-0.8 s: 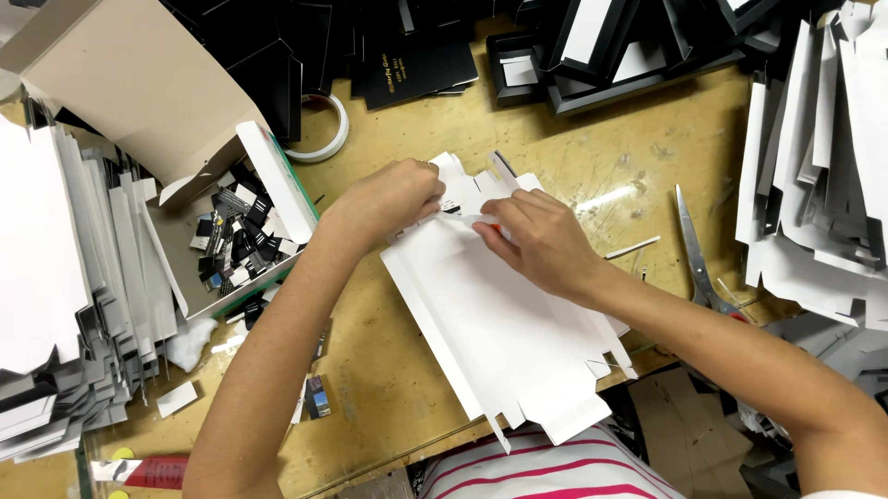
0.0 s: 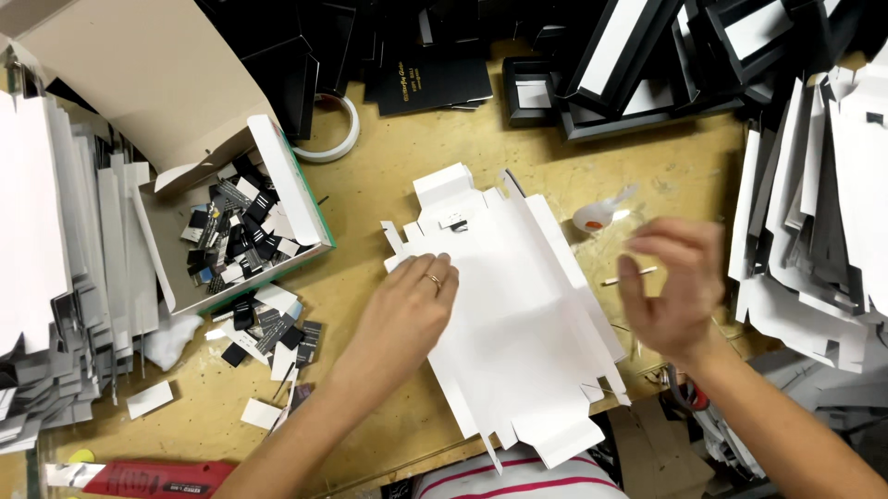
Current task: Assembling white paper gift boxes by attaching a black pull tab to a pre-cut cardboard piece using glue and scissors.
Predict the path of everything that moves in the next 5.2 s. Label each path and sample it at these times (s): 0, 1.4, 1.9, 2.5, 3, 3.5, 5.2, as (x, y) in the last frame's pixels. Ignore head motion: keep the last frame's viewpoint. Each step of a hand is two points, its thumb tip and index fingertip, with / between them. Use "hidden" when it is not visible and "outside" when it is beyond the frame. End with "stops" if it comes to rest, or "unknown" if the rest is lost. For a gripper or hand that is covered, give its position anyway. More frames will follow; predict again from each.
white cardboard box blank with black tab: (508, 319) (508, 319) (508, 319) (508, 319) (508, 319) (489, 319) hidden
left hand: (419, 293)/(451, 265) (438, 300)/(453, 278) (436, 302)/(454, 277) (436, 305)/(454, 280) (434, 304)/(453, 281) (439, 298)/(452, 276) (279, 328)/(264, 316)
right hand: (626, 239)/(648, 225) (478, 240)/(442, 214) (491, 235)/(464, 209) (521, 233)/(527, 180) (517, 212)/(519, 187) (527, 259)/(508, 206) (728, 332)/(718, 279)

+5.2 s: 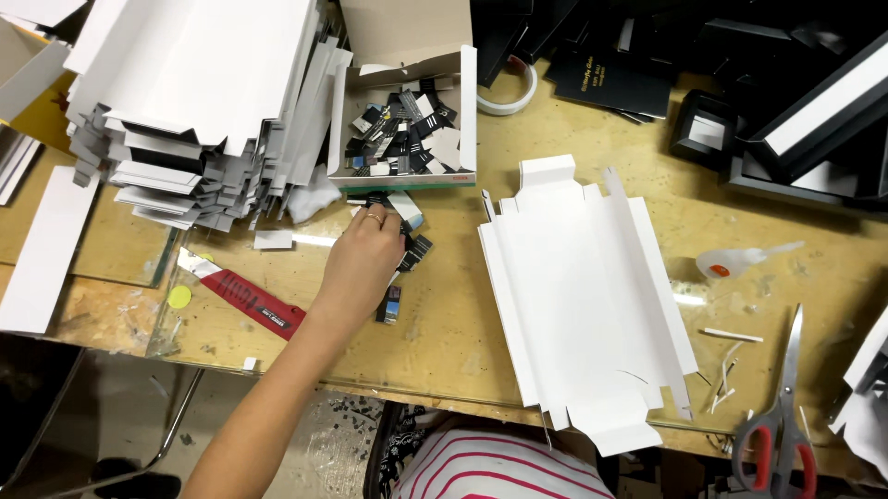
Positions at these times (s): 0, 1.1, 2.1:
scissors with red and grey handles: (784, 402) (805, 418) outside
black pull tab on white card strip: hidden (465, 270) outside
left hand: (401, 241)/(395, 225) (445, 272)/(450, 265) outside
right hand: (815, 447)/(825, 391) (752, 448)/(801, 451) outside

